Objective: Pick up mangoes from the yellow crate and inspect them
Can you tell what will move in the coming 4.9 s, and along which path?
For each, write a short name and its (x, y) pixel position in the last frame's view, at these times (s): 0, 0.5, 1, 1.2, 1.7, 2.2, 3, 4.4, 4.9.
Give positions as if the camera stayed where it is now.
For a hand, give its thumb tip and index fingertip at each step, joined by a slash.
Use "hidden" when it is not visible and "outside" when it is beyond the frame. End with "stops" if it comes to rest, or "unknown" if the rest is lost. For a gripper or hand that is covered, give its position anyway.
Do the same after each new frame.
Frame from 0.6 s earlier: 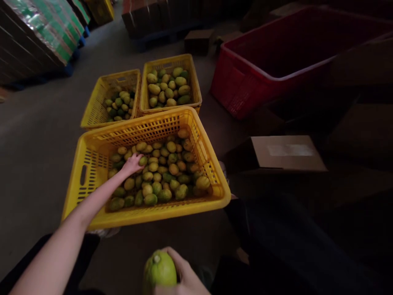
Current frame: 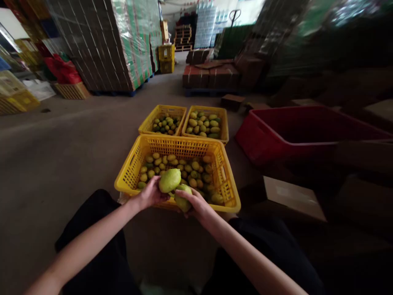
pale yellow-green mango: (183, 197) (193, 171) (185, 170) (182, 173) (181, 176) (182, 180) hidden (179, 178) (184, 177)
bright green mango: (170, 180) (174, 180) (165, 171) (161, 171) (159, 172) (158, 174) (166, 181) hidden (173, 178)
left hand: (160, 174)/(172, 181) (182, 190)/(177, 172) (173, 184)/(169, 165) (159, 162)/(162, 161) (154, 167)/(158, 163) (150, 168)/(158, 164) (161, 167)/(166, 170) unknown
right hand: (174, 190)/(176, 190) (178, 176)/(188, 165) (176, 176)/(184, 163) (180, 167)/(182, 166) (185, 163)/(177, 169) (185, 169)/(177, 172) unknown

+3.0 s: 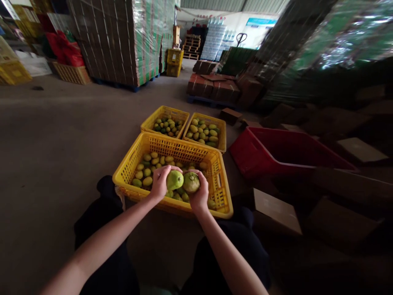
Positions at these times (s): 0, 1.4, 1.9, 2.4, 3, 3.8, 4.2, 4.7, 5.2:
pale yellow-green mango: hidden (184, 179) (188, 179) (178, 170) (167, 174) (163, 171) (161, 170) stops
bright green mango: (174, 180) hidden (177, 179) (170, 185) (187, 181) (181, 181) (189, 180) (192, 175) (194, 176)

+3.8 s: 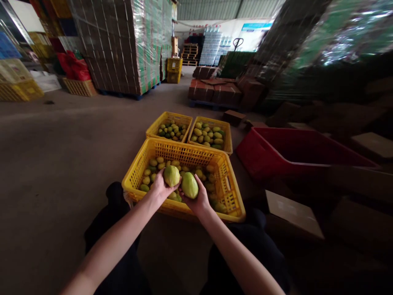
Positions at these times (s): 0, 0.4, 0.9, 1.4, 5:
bright green mango: (190, 185) (198, 183) (201, 178) (203, 179) hidden
left hand: (167, 167)/(171, 166) (169, 163)/(174, 160) (167, 164)/(175, 157) (164, 161)/(170, 153) (150, 203)/(149, 200)
right hand: (192, 173)/(186, 177) (202, 169)/(192, 171) (207, 171)/(199, 169) (210, 169)/(202, 165) unknown

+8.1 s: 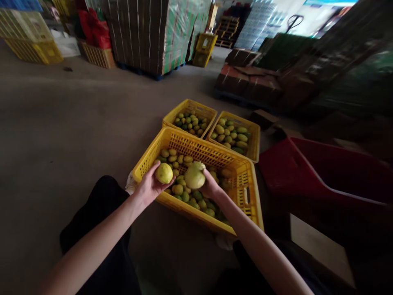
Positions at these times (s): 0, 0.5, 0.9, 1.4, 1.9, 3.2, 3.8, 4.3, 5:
small yellow mango: (163, 174) (178, 181) (198, 191) (193, 182) (191, 177) (193, 179) (191, 174) (190, 173) (192, 170)
large dull green mango: (195, 176) (216, 197) (221, 195) (211, 194) (211, 192) (223, 189) stops
left hand: (159, 164)/(165, 165) (178, 166)/(181, 169) (196, 174)/(206, 184) (189, 166)/(199, 170) (187, 168)/(196, 167) (189, 168)/(197, 168) (187, 165)/(194, 165) (187, 170)/(200, 171) (189, 169)/(198, 167)
right hand: (199, 166)/(188, 174) (224, 185)/(218, 184) (213, 191)/(217, 183) (215, 182)/(210, 176) (218, 177)/(213, 178) (232, 180)/(227, 180) (226, 181)/(222, 180) (227, 184)/(222, 180) (229, 186)/(225, 182)

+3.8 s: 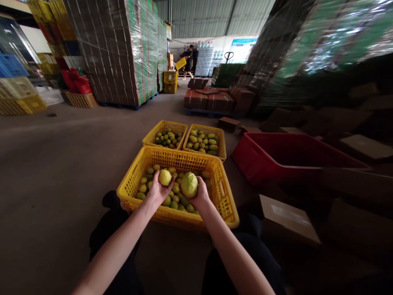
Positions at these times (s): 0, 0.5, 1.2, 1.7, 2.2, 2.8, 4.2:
small yellow mango: (165, 178) (163, 177) (164, 174) (165, 180) (162, 181) (156, 182) (155, 181)
left hand: (160, 171)/(166, 170) (160, 175)/(171, 174) (161, 174)/(169, 170) (163, 177)/(168, 173) (158, 175)/(162, 172) (152, 178)/(159, 174) (150, 176)/(158, 174)

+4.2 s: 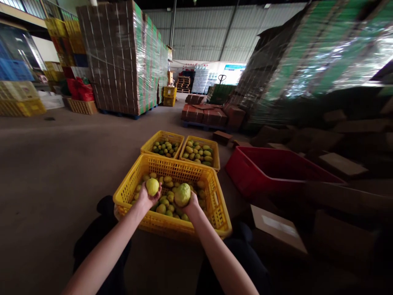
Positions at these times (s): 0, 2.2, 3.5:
small yellow mango: (152, 187) (169, 189) (166, 190)
left hand: (148, 182)/(156, 180) (168, 182)/(169, 180) (166, 181)/(169, 188)

